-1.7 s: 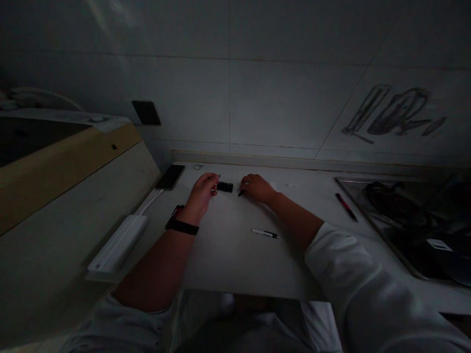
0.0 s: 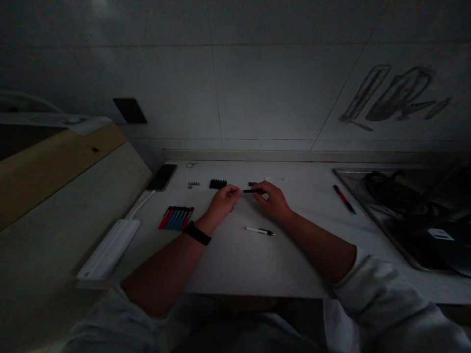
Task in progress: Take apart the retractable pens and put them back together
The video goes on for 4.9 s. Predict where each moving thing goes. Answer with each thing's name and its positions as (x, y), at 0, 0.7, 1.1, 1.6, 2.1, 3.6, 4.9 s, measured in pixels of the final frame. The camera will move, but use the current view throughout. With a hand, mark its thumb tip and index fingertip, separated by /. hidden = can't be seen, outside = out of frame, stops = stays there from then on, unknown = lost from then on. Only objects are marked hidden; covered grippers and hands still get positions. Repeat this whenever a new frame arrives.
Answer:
right hand: (253, 193)/(251, 190) (251, 197)/(250, 189) (252, 196)/(251, 189) (254, 194)/(253, 192) (252, 195)/(253, 190) (264, 189)/(258, 183) (256, 192)/(251, 191)

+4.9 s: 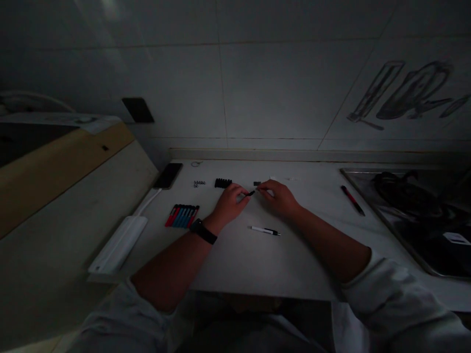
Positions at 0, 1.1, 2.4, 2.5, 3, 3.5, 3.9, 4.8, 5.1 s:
white ink refill: hidden hidden (279, 193) (279, 194) (266, 190) (266, 189) stops
right hand: (261, 191)/(257, 190) (258, 191)/(256, 188) (288, 192)/(285, 192) (288, 196)/(287, 195) (266, 192)/(262, 192) (266, 189)/(261, 190) (266, 189)/(262, 190) (267, 187)/(266, 185) (267, 187)/(266, 186)

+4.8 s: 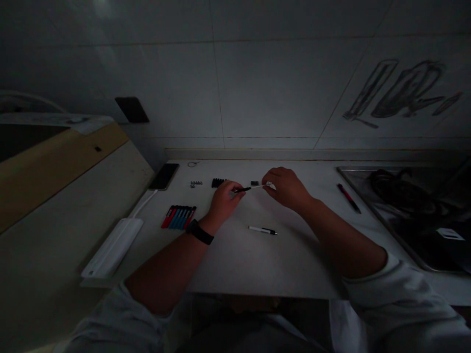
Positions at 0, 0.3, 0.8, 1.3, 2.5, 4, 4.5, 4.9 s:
white pen barrel with black clicker: (263, 230) (263, 230) (263, 230) (263, 230) (272, 182) (260, 191) stops
white ink refill: (260, 186) (260, 187) (261, 192) (250, 177) (254, 183) hidden hidden hidden
right hand: (264, 186)/(263, 185) (265, 186)/(263, 186) (257, 192)/(257, 193) (255, 221)/(259, 218) (269, 183)/(266, 182) (259, 192)/(256, 190) stops

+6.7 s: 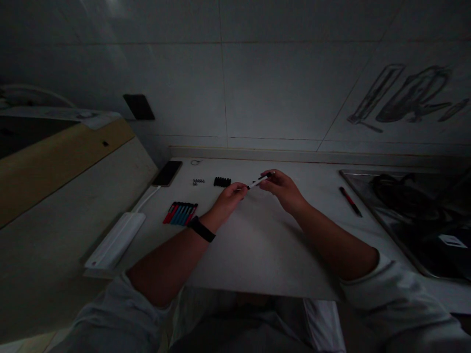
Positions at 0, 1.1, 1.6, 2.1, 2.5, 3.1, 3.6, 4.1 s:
white pen barrel with black clicker: (261, 180) (279, 180) (288, 176) (347, 174) (344, 191) (341, 195) stops
black pen grip section: (247, 187) (277, 194) (285, 189) (340, 186) (349, 204) stops
silver pen tip cone: hidden (275, 201) (283, 196) (336, 192) hidden hidden hidden hidden
left hand: (247, 189)/(247, 189) (247, 189)/(250, 192) (247, 189)/(250, 193) (248, 191)/(249, 195) (249, 193)/(248, 197) (250, 194)/(250, 197) (251, 197)/(251, 198) (252, 198)/(251, 198)
right hand: (261, 183)/(263, 179) (280, 168)/(282, 164) (288, 164)/(291, 161) (348, 160)/(352, 156) (337, 181)/(339, 176) (337, 188)/(337, 185) stops

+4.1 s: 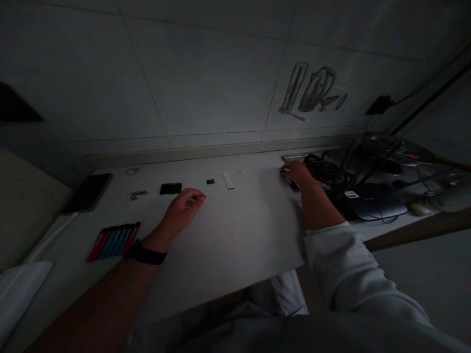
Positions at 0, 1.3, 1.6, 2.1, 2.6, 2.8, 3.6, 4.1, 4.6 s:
red pen barrel with black clicker: (132, 236) (132, 236) (132, 236) (160, 233) (198, 191) (203, 190) (200, 196) stops
small white pen plunger: hidden hidden hidden hidden hidden hidden hidden (251, 168) (235, 173)
left hand: (204, 198)/(204, 199) (147, 204)/(155, 199) (133, 233)/(140, 219) (164, 239)/(156, 243) (200, 194)/(200, 193) (205, 192)/(205, 190) (203, 194)/(202, 193) (203, 195)/(202, 193) (207, 198)/(206, 195)
right hand: (283, 173)/(282, 169) (210, 196)/(203, 196) (205, 197)/(202, 200) (205, 200)/(202, 202) (207, 200)/(204, 198) (209, 198)/(206, 197) (255, 170)/(253, 165) (254, 171)/(253, 168) (237, 172)/(237, 171)

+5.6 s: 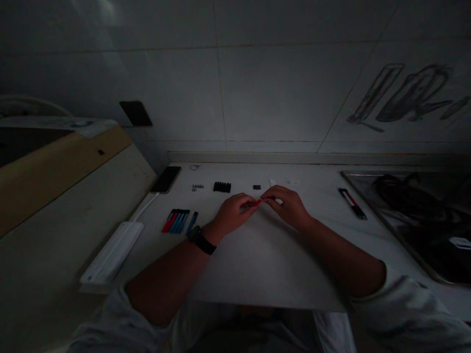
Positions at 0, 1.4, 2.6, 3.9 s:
red pen barrel with black clicker: (255, 204) (264, 191) (260, 226) (260, 226)
left hand: (257, 208)/(257, 205) (215, 184)/(216, 179) (198, 186)/(200, 188) (219, 178)/(218, 175)
right hand: (263, 199)/(260, 201) (263, 196)/(262, 195) (260, 217)/(256, 214) (245, 188)/(240, 186)

